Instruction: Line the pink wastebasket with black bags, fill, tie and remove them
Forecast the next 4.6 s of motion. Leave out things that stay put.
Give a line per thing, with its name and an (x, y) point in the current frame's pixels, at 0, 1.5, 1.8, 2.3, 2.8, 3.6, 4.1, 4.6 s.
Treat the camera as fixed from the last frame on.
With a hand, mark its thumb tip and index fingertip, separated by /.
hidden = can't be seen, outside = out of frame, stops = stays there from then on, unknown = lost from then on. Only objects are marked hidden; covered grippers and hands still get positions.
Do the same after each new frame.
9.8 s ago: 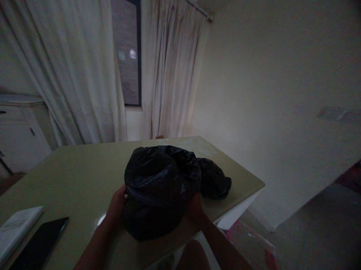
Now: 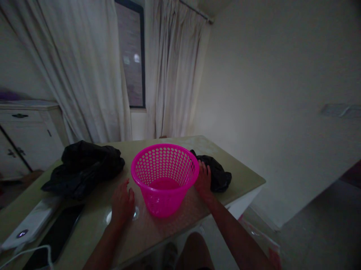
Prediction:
black plastic bag: (215, 173) (171, 165) (172, 164) (172, 163) (172, 161) (159, 167) (160, 163) (162, 190)
left hand: (132, 189)/(131, 180) (160, 158)/(159, 154) (148, 157)/(150, 155) (155, 151)/(152, 155) (152, 150)/(149, 151) (136, 152)/(129, 153) unknown
right hand: (194, 176)/(191, 167) (164, 161)/(161, 151) (177, 152)/(177, 152) (182, 150)/(177, 147) (183, 147)/(182, 141) (174, 172)/(171, 164) (186, 148)/(184, 148) (220, 177)/(213, 174)

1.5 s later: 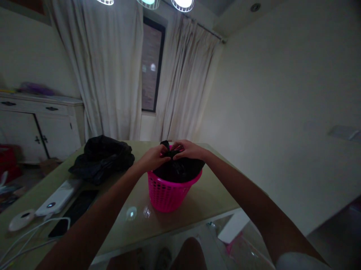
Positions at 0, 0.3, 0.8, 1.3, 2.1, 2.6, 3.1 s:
black plastic bag: (178, 165) (179, 164) (179, 163) (179, 162) (168, 164) (169, 162) (168, 186)
left hand: (170, 157)/(169, 154) (159, 154)/(162, 154) (167, 150)/(163, 153) (165, 149)/(162, 150) (154, 147)/(146, 149) unknown
right hand: (173, 159)/(171, 151) (185, 154)/(184, 153) (189, 153)/(185, 149) (191, 150)/(190, 145) (181, 171)/(177, 164) (193, 151)/(192, 151) (221, 180)/(215, 178)

